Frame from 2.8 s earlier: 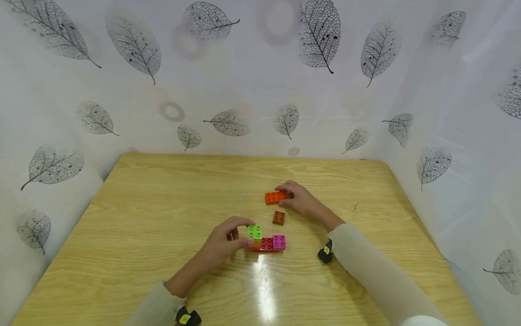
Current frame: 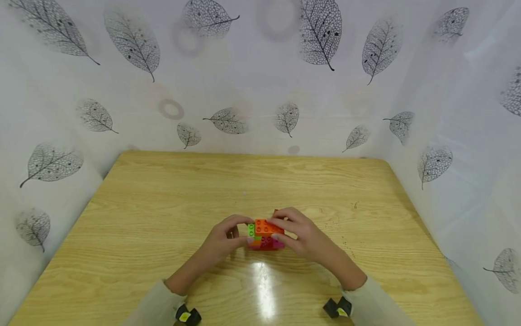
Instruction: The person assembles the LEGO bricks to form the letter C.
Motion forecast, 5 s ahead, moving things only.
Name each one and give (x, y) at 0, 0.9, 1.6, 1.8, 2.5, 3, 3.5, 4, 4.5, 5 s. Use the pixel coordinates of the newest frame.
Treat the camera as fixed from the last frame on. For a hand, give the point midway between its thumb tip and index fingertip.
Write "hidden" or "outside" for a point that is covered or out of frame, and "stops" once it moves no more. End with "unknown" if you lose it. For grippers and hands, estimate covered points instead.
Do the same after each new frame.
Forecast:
small brown LEGO brick: (279, 216) (279, 216) (279, 216) (279, 216) (279, 216) (279, 216) (279, 215) (282, 212) (290, 215) (290, 225)
left hand: (253, 231) (254, 231) (253, 231) (254, 231) (263, 229) stops
right hand: (269, 230) (262, 233) (264, 230) (265, 230) (284, 211) (285, 209) (280, 214) (282, 213) (287, 216) (285, 229)

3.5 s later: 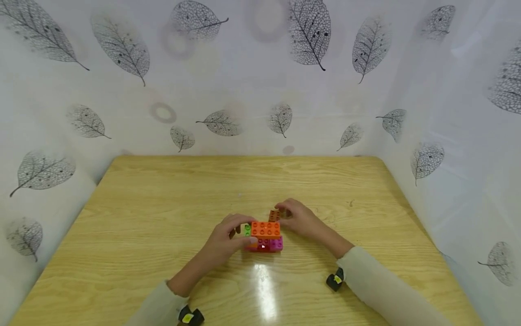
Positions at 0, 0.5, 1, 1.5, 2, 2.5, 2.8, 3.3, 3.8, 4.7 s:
small brown LEGO brick: (274, 216) (278, 213) (285, 215) (285, 226) stops
right hand: (276, 215) (277, 214) (283, 216) (280, 229) stops

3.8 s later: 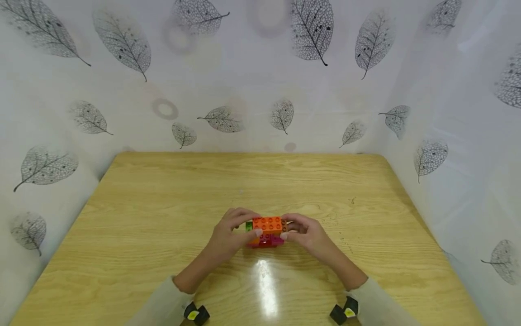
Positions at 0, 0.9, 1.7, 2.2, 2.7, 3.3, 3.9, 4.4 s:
long orange LEGO brick: (267, 225) (267, 224) (267, 225) (266, 222) (264, 204) (262, 194) stops
small brown LEGO brick: (284, 225) (284, 226) (284, 227) (284, 227) (277, 212) (274, 201) stops
multicolored LEGO brick assembly: (264, 238) (264, 238) (264, 238) (263, 237) (261, 227) (259, 220) stops
left hand: (262, 225) (262, 225) (247, 230) (248, 234) (248, 212) (248, 200) stops
right hand: (280, 227) (280, 227) (285, 233) (284, 231) (280, 213) (276, 201) stops

